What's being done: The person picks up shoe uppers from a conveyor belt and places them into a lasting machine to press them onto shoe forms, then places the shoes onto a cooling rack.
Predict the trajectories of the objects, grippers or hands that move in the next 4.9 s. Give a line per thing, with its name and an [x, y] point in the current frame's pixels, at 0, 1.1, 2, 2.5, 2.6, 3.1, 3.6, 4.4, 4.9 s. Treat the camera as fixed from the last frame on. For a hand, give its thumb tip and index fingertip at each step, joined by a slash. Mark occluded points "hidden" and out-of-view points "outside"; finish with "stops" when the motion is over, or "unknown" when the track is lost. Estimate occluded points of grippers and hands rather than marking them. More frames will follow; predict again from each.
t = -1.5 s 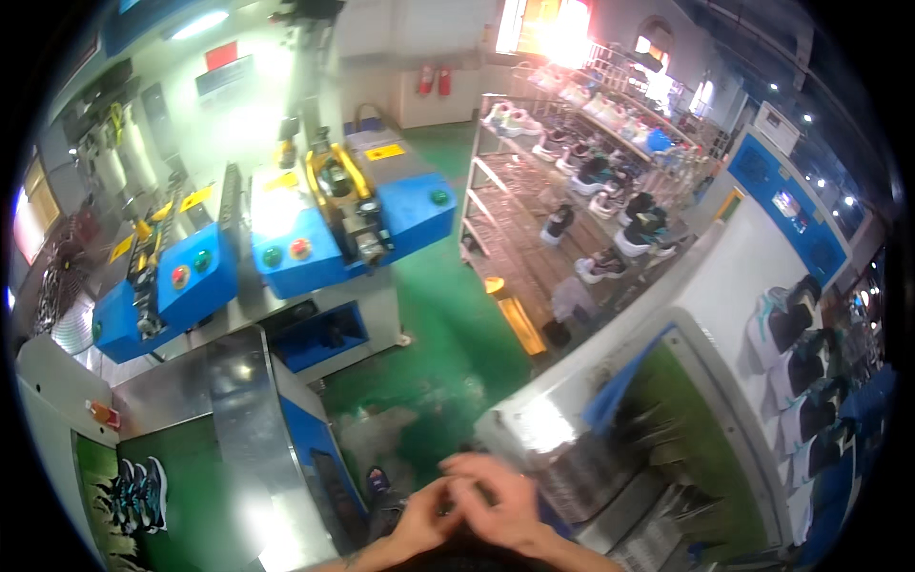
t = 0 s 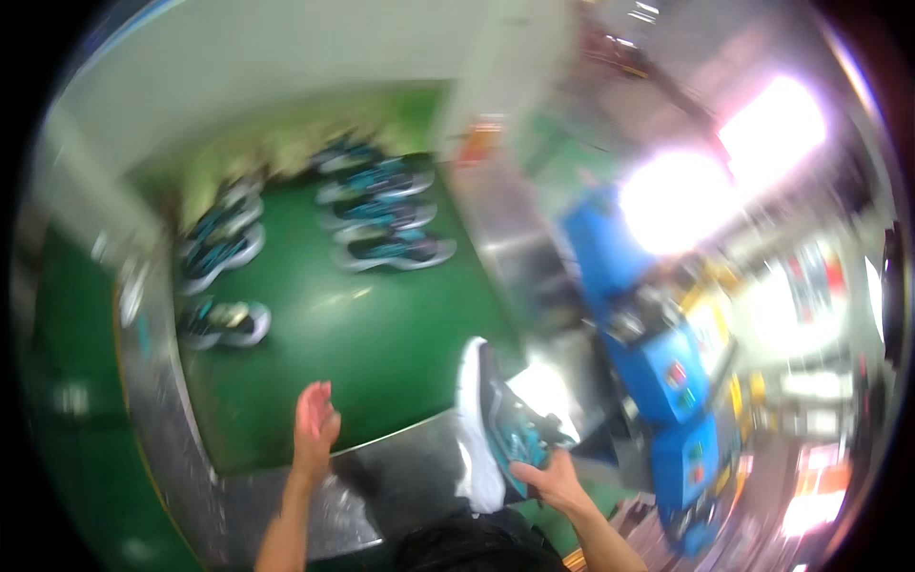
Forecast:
black and teal sneaker: hidden [770, 433] [730, 454] [701, 437] [687, 443] [715, 449] [525, 444] [575, 358] [575, 358]
black and teal sneaker: [503, 426] [728, 524] [754, 413] [773, 413] stops
black and teal sneaker: [395, 252] [395, 252] [395, 252] [395, 252] [395, 252] [395, 252] [395, 252] [408, 346] [628, 385]
left hand: [331, 413]/[314, 383] [751, 428]/[755, 403] [689, 483]/[667, 471] [652, 444]/[642, 441] [637, 445]/[628, 444] [637, 469]/[618, 456] [504, 443]/[466, 408] [283, 364]/[273, 353] [637, 435]/[619, 384]
right hand: [504, 468]/[509, 433] [716, 553]/[702, 551] [747, 413]/[752, 415] [757, 419]/[767, 415] [745, 410]/[756, 398] [666, 463]/[668, 449] [583, 458]/[583, 443] [396, 374]/[405, 323] [630, 461]/[647, 407]

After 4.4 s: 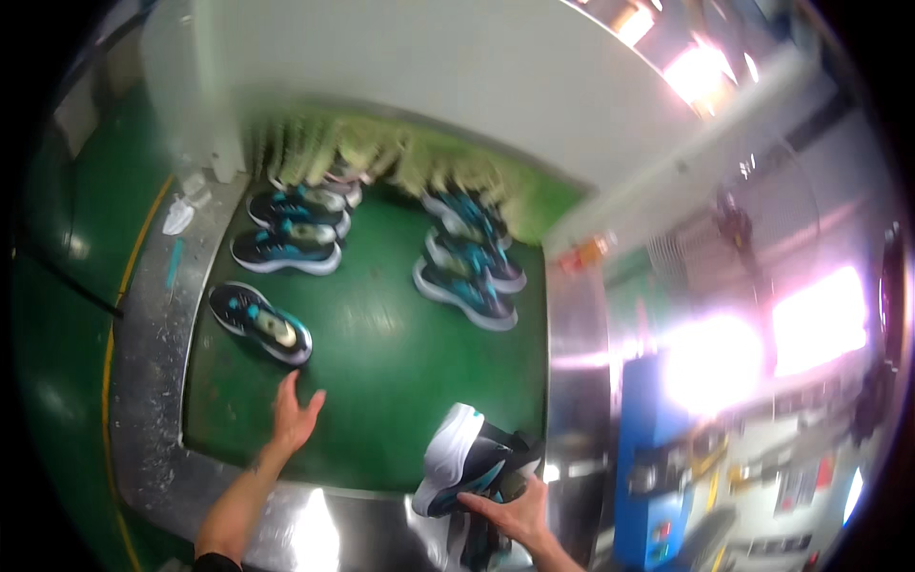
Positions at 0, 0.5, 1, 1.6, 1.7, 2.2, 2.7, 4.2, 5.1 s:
black and teal sneaker: [724, 444] [724, 444] [723, 425] [703, 357] [665, 350] [651, 403] [647, 504] outside hidden
black and teal sneaker: [472, 460] [653, 557] [702, 518] [719, 427] [719, 417] [717, 417] [737, 440] hidden hidden
left hand: [315, 401]/[307, 383] outside/[631, 548] [716, 428]/[720, 409] [687, 345]/[680, 338] [639, 336]/[632, 331] [627, 429]/[620, 416] [629, 524]/[618, 502] outside unknown
right hand: [460, 493]/[485, 445] outside/[641, 570] [690, 554]/[692, 539] [729, 435]/[719, 432] [727, 412]/[719, 414] [716, 404]/[717, 415] [665, 541]/[687, 523] outside unknown

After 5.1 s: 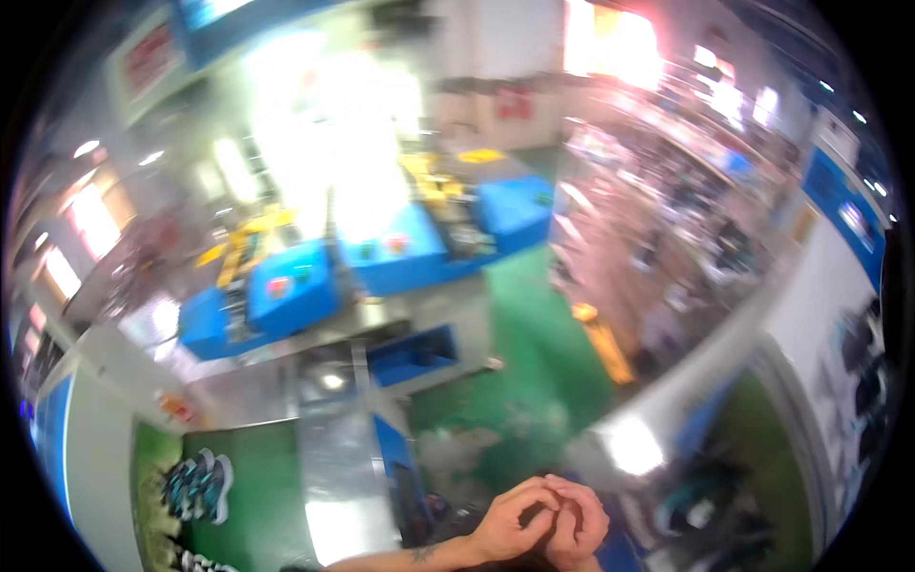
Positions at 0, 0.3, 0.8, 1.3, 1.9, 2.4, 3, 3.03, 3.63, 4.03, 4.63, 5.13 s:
black and teal sneaker: hidden hidden hidden hidden [440, 148] [439, 169] [355, 311] [353, 319] [373, 351] [370, 372] [333, 472] [308, 477]
black and teal sneaker: outside outside outside [261, 517] [502, 220] [536, 202] [428, 178] [428, 176] [400, 160] stops
black and teal sneaker: [217, 488] [217, 488] [217, 488] [217, 488] [217, 488] [217, 488] [217, 488] [217, 488] [217, 488] [217, 488] [217, 488] [231, 512]
left hand: [543, 520]/[549, 512] outside outside outside/[242, 571] [443, 208]/[416, 204] [442, 169]/[426, 168] [364, 326]/[360, 340] [365, 334]/[361, 348] [364, 354]/[370, 360] [360, 371]/[363, 377] [335, 494]/[315, 503] outside
right hand: [560, 512]/[559, 499] [294, 554]/[290, 543] outside [261, 530]/[265, 514] [525, 228]/[527, 228] [553, 219]/[557, 211] [424, 169]/[435, 167] [425, 170]/[434, 169] [390, 196]/[392, 178] [335, 294]/[324, 272] [329, 464]/[325, 456] [217, 536]/[201, 526]

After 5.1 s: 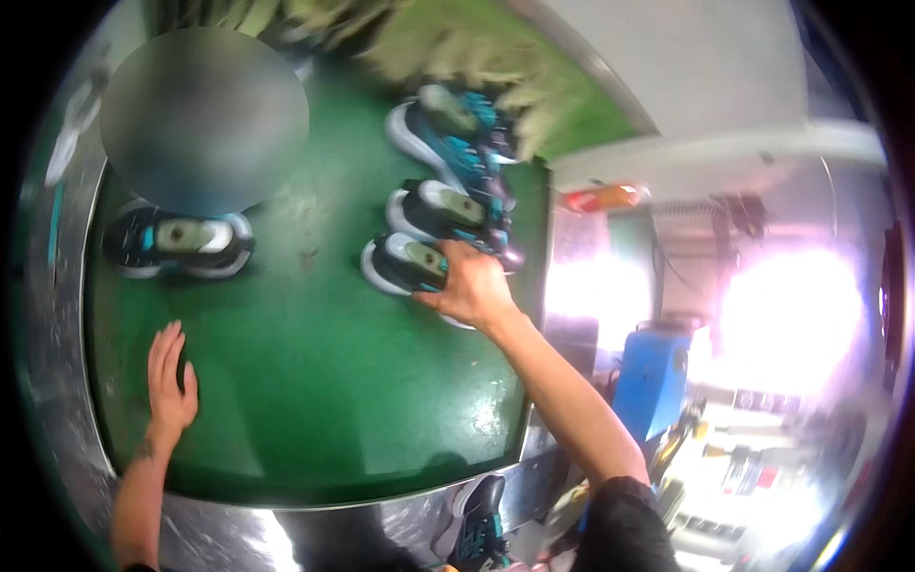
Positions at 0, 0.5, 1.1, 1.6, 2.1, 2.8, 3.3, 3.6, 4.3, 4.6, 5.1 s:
black and teal sneaker: [479, 525] [479, 525] [479, 525] [479, 525] [479, 525] [479, 525] [479, 525] [479, 525] [576, 568] outside hidden
black and teal sneaker: hidden hidden [769, 410] [728, 353] [713, 285] [728, 394] [718, 535] outside outside hidden hidden
black and teal sneaker: [422, 275] outside [680, 517] [701, 456] [710, 350] [700, 344] [700, 344] [700, 344] hidden hidden hidden
left hand: [185, 391]/[177, 360] [522, 571]/[500, 519] [722, 477]/[728, 451] [722, 341]/[721, 323] [674, 310]/[653, 290] [684, 420]/[666, 400] outside/[699, 545] outside [660, 569]/outside outside unknown
right hand: [419, 304]/[434, 249] outside [703, 541]/[696, 526] [724, 480]/[714, 473] [720, 339]/[720, 349] [718, 442]/[738, 424] [678, 547]/[658, 540] outside outside outside unknown

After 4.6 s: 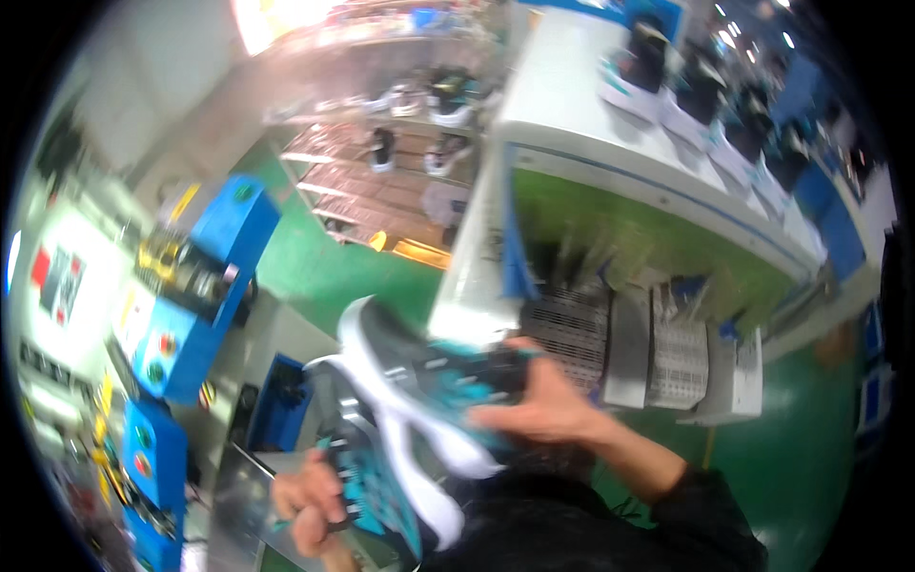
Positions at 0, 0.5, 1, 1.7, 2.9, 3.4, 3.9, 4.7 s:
black and teal sneaker: [436, 383] [695, 320] hidden hidden hidden hidden hidden hidden
black and teal sneaker: [375, 465] [619, 224] hidden hidden hidden hidden hidden hidden
black and teal sneaker: hidden hidden hidden hidden [157, 246] [148, 247] [196, 445] [239, 436]
black and teal sneaker: hidden hidden hidden outside [187, 175] [184, 215] [162, 257] [157, 252]
left hand: [307, 519]/[306, 507] [631, 284]/[637, 267] outside outside [172, 248]/[156, 259] [148, 260]/[152, 268] [187, 412]/[201, 430] [227, 448]/[240, 452]
right hand: [477, 427]/[489, 364] [699, 314]/[719, 293] outside outside [233, 201]/[241, 198] [215, 207]/[222, 210] [168, 259]/[168, 242] [157, 385]/[145, 375]

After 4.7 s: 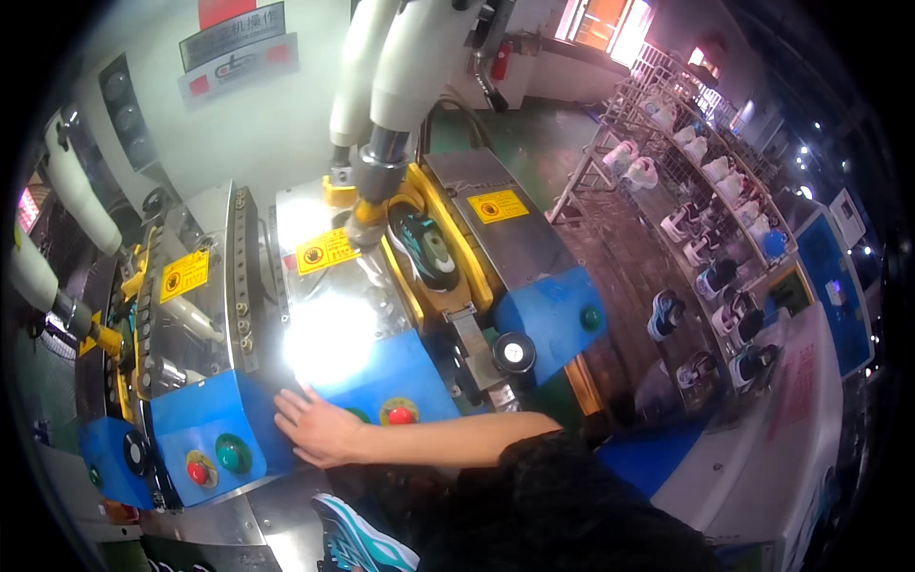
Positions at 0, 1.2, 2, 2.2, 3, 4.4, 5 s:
black and teal sneaker: [360, 538] outside stops
black and teal sneaker: hidden hidden [118, 380] [118, 380] [110, 370] outside outside
black and teal sneaker: hidden outside hidden outside [220, 499] [119, 389] [119, 389]
right hand: [297, 452]/[279, 415] outside unknown

